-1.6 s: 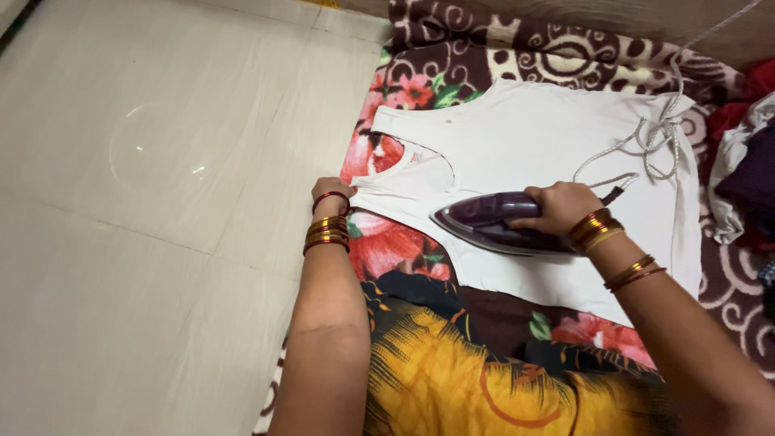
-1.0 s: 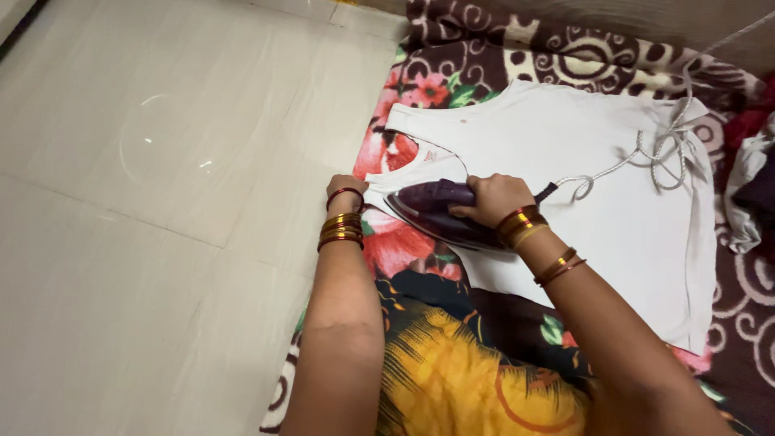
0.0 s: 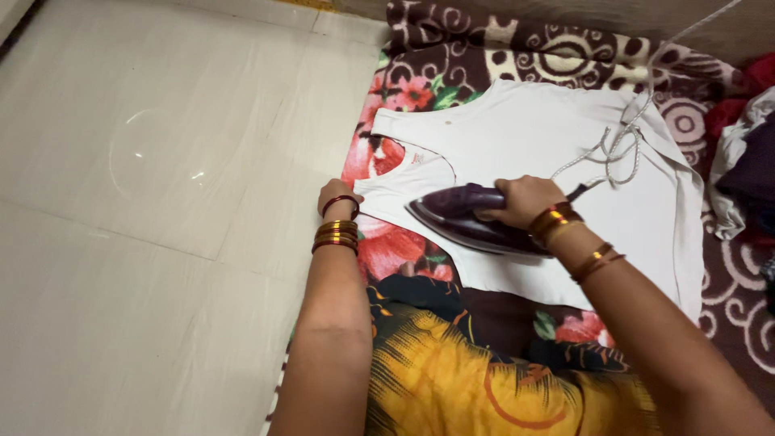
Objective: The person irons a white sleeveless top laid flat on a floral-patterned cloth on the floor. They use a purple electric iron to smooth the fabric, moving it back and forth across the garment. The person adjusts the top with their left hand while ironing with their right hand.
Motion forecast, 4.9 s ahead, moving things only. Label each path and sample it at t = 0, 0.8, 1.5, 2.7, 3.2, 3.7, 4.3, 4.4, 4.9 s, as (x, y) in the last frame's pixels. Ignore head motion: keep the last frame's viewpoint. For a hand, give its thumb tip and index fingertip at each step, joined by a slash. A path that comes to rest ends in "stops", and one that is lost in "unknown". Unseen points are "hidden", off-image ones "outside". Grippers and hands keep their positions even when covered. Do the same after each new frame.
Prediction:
purple electric iron: (476, 218) (562, 244) (528, 198) (519, 252) (533, 282) (560, 294) (616, 305) (629, 309) (660, 303)
left hand: (362, 200)/(346, 195) (361, 195)/(345, 190) (374, 204)/(355, 195) (409, 221)/(405, 215) (406, 232)/(410, 224) (460, 267)/(455, 200) unknown
right hand: (478, 216)/(501, 202) (569, 242)/(602, 231) (529, 186)/(562, 186) (520, 249)/(552, 240) (534, 287)/(556, 267) (584, 297)/(595, 282) (632, 310)/(661, 299) (651, 313)/(677, 305) (695, 311)/(714, 297)

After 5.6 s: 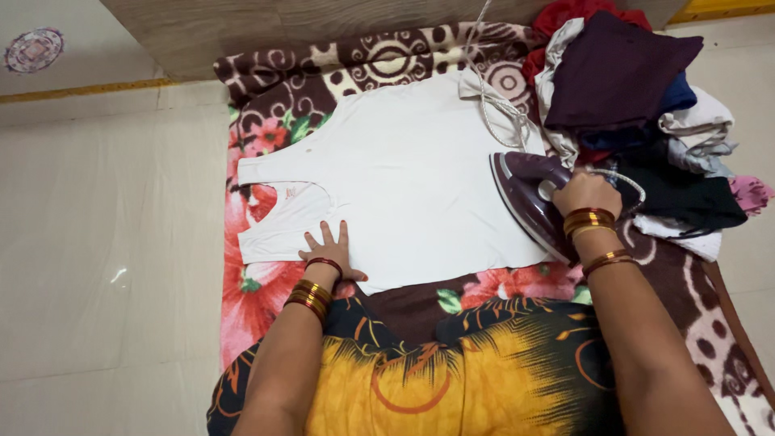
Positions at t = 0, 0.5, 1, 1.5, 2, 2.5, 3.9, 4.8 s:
purple electric iron: (535, 200) (544, 178) (550, 183) (571, 225) (560, 217) (536, 178) (509, 93) (516, 110)
right hand: (551, 191)/(576, 183) (549, 167)/(584, 160) (555, 171)/(588, 164) (580, 224)/(603, 207) (565, 206)/(602, 193) (537, 162)/(575, 159) (511, 66)/(541, 77) (520, 79)/(545, 87)

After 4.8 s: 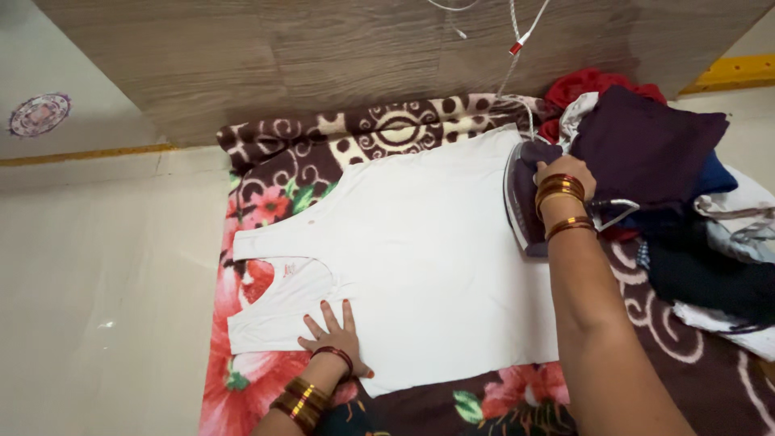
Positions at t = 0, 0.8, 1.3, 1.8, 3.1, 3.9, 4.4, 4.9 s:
purple electric iron: (533, 194) (565, 268) (584, 303) (578, 308) (573, 297) (603, 347) (581, 313) (555, 275)
right hand: (537, 164)/(563, 173) (571, 237)/(605, 253) (592, 287)/(630, 292) (588, 291)/(630, 285) (581, 288)/(608, 276) (630, 353)/(632, 327) (589, 310)/(631, 301) (561, 261)/(600, 265)

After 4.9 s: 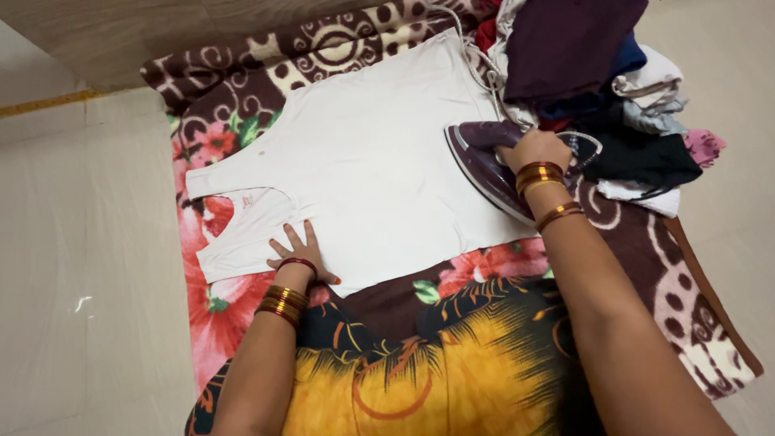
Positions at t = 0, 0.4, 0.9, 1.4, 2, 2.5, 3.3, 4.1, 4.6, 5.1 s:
purple electric iron: (493, 165) (483, 151) (468, 181) (466, 227) (443, 213) (422, 170) (396, 109) (375, 128) (367, 186) (360, 197)
left hand: (339, 284)/(306, 221) (324, 272)/(306, 224) (316, 271)/(305, 226) (315, 271)/(303, 226) (315, 273)/(305, 226) (316, 274)/(306, 226) (318, 272)/(308, 228) (311, 266)/(305, 228) (281, 257)/(272, 242) (276, 258)/(266, 244)
right hand: (496, 150)/(530, 148) (481, 140)/(517, 132) (471, 178)/(501, 161) (475, 235)/(494, 205) (443, 213)/(478, 189) (414, 160)/(456, 150) (388, 94)/(426, 90) (359, 109)/(396, 108) (358, 178)/(390, 162) (352, 192)/(385, 169)

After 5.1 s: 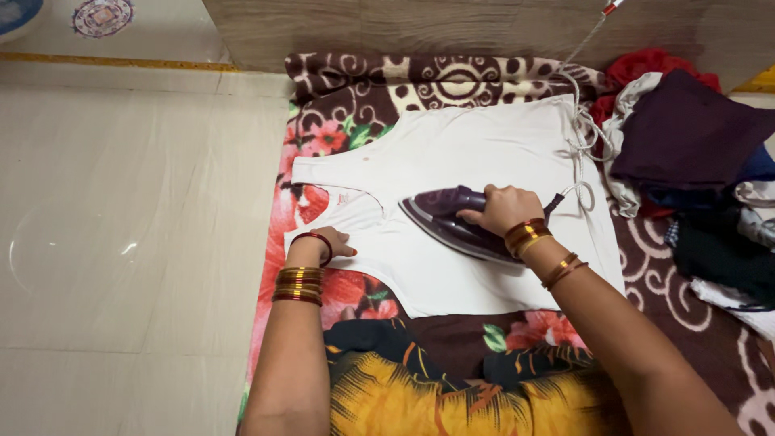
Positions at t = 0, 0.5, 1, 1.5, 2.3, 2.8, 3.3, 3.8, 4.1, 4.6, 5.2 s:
purple electric iron: (461, 223) (450, 176) (449, 142) (479, 141) (459, 162) (408, 174) (368, 172) (405, 182) (428, 208) (448, 237) (388, 245)
left hand: (354, 255)/(345, 240) (356, 256)/(347, 239) (356, 260)/(347, 244) (352, 262)/(349, 241) (326, 242)/(315, 235) (323, 241)/(312, 234) (318, 240)/(311, 229) (303, 239)/(287, 232) (299, 239)/(284, 237) stops
right hand: (457, 215)/(492, 203) (444, 161)/(480, 157) (441, 124)/(476, 128) (476, 117)/(507, 122) (450, 144)/(486, 148) (403, 168)/(437, 156) (359, 165)/(395, 151) (399, 172)/(434, 163) (423, 199)/(456, 190) (451, 238)/(479, 218) (388, 246)/(416, 225)

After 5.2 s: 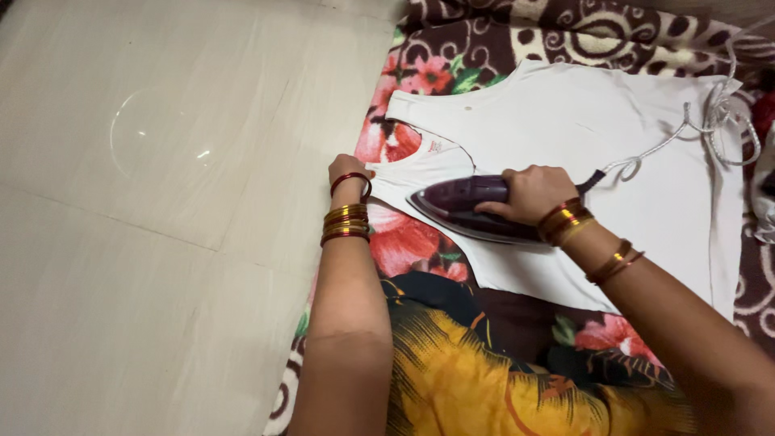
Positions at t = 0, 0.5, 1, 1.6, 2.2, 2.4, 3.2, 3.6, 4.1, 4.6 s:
purple electric iron: (477, 208) (429, 195) (447, 198) (519, 212) (481, 178) (480, 178) (502, 246) (539, 276) (585, 296) (648, 312)
left hand: (374, 173)/(358, 172) (357, 168)/(355, 172) (371, 169)/(355, 175) (372, 182)/(355, 179) (371, 183)/(355, 179) (371, 183)/(355, 179) (375, 173)/(373, 170) (406, 205)/(398, 196) (416, 222)/(412, 209) (429, 230)/(426, 217)
right hand: (478, 210)/(514, 193) (421, 193)/(460, 179) (443, 196)/(480, 183) (521, 207)/(563, 197) (477, 163)/(519, 160) (476, 165)/(518, 163) (498, 248)/(539, 238) (538, 278)/(573, 262) (591, 301)/(631, 287) (655, 312)/(705, 309)

